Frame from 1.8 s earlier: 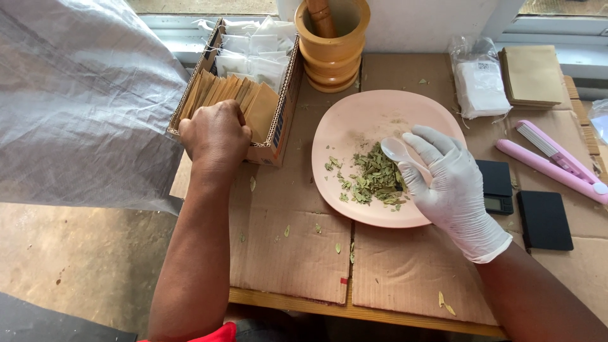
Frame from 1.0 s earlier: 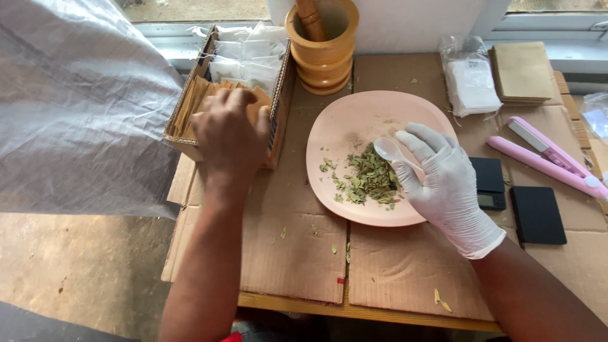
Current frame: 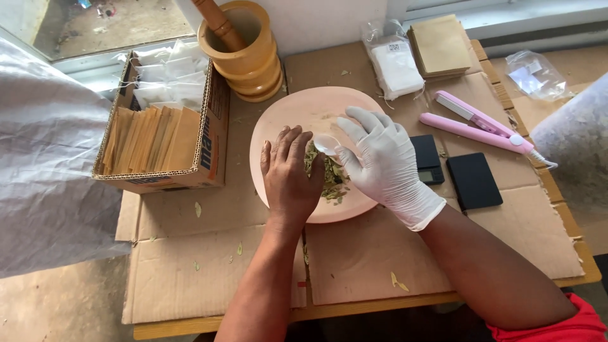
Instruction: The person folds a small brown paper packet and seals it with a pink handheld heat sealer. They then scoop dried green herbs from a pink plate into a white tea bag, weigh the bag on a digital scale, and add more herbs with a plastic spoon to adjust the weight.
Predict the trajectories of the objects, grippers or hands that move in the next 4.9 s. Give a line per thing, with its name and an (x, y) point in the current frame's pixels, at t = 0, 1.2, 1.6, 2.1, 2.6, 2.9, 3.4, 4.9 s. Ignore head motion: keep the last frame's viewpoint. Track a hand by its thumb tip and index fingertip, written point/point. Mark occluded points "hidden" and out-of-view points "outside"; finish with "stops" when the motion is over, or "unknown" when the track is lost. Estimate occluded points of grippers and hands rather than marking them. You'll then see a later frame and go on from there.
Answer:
left hand: (321, 157)/(310, 134) (319, 159)/(310, 139) (319, 160)/(309, 139) (317, 161)/(309, 140) (258, 115)/(252, 106) (173, 77)/(171, 68) (186, 92)/(192, 79) (310, 154)/(304, 144)
right hand: (337, 150)/(339, 123) (337, 149)/(339, 123) (336, 149)/(340, 124) (337, 150)/(339, 125) (333, 154)/(333, 131) (338, 157)/(329, 133) (335, 153)/(332, 131) (317, 160)/(312, 141)

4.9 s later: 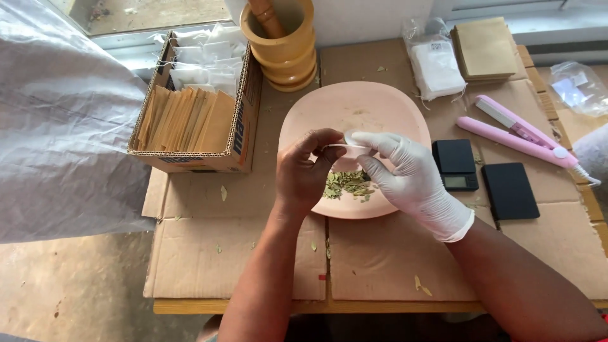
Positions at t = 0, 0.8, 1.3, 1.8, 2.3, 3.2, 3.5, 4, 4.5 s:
right hand: (353, 154)/(351, 135) (354, 152)/(356, 133) (356, 153)/(357, 129) (351, 153)/(355, 132) (355, 154)/(360, 131) (351, 155)/(357, 127) (356, 154)/(359, 129) (361, 151)/(364, 128) (363, 144)/(368, 125)

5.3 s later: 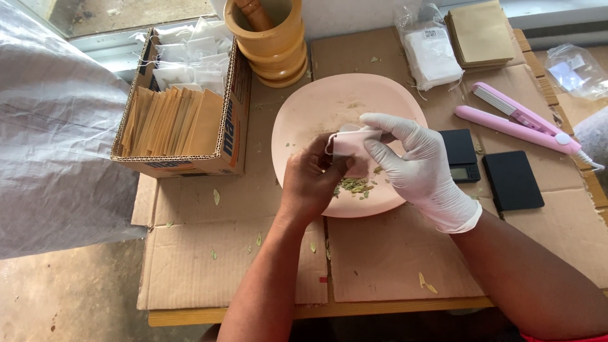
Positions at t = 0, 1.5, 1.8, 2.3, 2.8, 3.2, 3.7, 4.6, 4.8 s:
white drawstring tea bag: (354, 150) (402, 184) (381, 166) (380, 164) (380, 164) (384, 166) (397, 178) (481, 136) (478, 135)
left hand: (353, 160)/(347, 139) (395, 182)/(395, 173) (376, 165)/(374, 160) (374, 162)/(371, 153) (375, 163)/(370, 155) (378, 166)/(374, 158) (387, 176)/(381, 167) (362, 154)/(360, 152) (362, 155)/(361, 153)
right hand: (361, 139)/(364, 118) (419, 183)/(417, 170) (487, 165)/(475, 155) (493, 174)/(474, 161) (494, 173)/(473, 158) (485, 158)/(469, 139) (411, 172)/(410, 163) (501, 124)/(505, 113) (500, 125)/(505, 114)

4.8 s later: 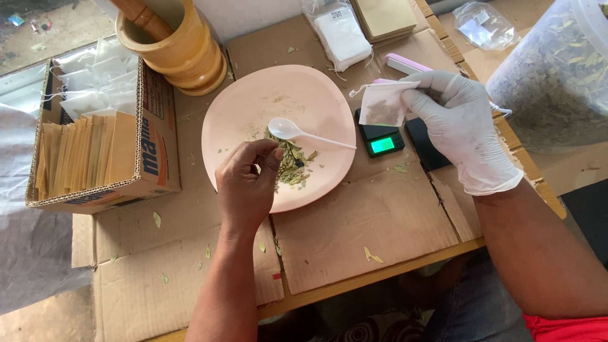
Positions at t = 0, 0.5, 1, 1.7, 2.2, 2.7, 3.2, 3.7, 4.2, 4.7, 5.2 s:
white drawstring tea bag: (384, 104) (379, 115) stops
right hand: (400, 90)/(401, 79) (388, 96)/(382, 85) (389, 106)/(384, 88) (410, 92)/(387, 61) (410, 87)/(387, 59) (410, 83)/(387, 60) (411, 83)/(386, 62) (410, 86)/(389, 59) (406, 91)/(383, 65) (372, 91)/(366, 97) (375, 90)/(376, 99)

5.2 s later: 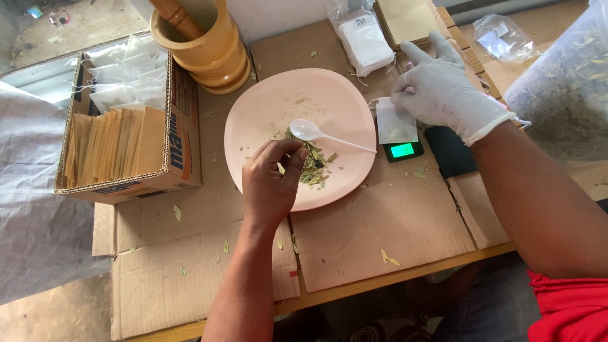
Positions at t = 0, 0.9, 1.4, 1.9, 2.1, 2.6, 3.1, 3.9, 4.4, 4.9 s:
white drawstring tea bag: (395, 121) (292, 147) (288, 143) (289, 142) (291, 136) (290, 140) (280, 145) (278, 158) stops
left hand: (303, 151)/(302, 149) (289, 147)/(283, 141) (281, 145)/(277, 146) (286, 149)/(282, 147) (290, 151)/(280, 138) (298, 159)/(274, 126) (282, 157)/(266, 135) (271, 169)/(273, 147) (272, 166)/(277, 144) (274, 167)/(278, 142)
right hand: (397, 96)/(396, 105) (305, 134)/(300, 129) (300, 140)/(297, 124) (294, 153)/(295, 143) (297, 142)/(302, 140) (300, 134)/(305, 135) (303, 128)/(300, 129) (299, 151)/(284, 130) (304, 153)/(282, 135) (304, 157)/(282, 133)

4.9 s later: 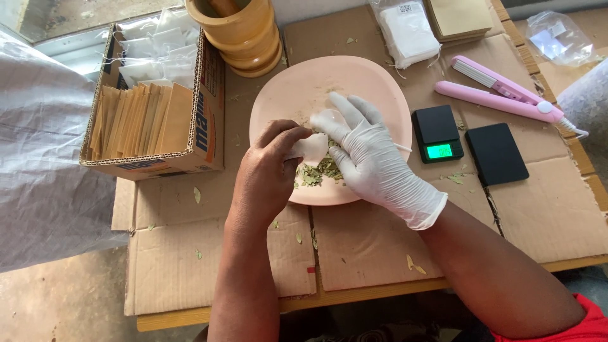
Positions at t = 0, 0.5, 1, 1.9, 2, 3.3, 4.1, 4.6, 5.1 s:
white drawstring tea bag: (309, 148) (300, 139) (296, 116) (325, 117) (324, 123) (335, 134) (442, 105) (451, 101) (385, 146)
left hand: (301, 158)/(309, 131) (293, 145)/(294, 120) (294, 137)/(273, 110) (312, 136)/(305, 118) (308, 134)/(307, 118) (322, 140)/(316, 132) (320, 138)/(314, 129) (321, 137)/(316, 130) (364, 155)/(356, 155)
right hand: (332, 149)/(312, 122) (336, 137)/(323, 111) (328, 128)/(322, 110) (351, 115)/(354, 101) (345, 117)/(347, 105) (348, 117)/(354, 93) (459, 87)/(457, 61) (465, 86)/(467, 58) (399, 131)/(390, 104)

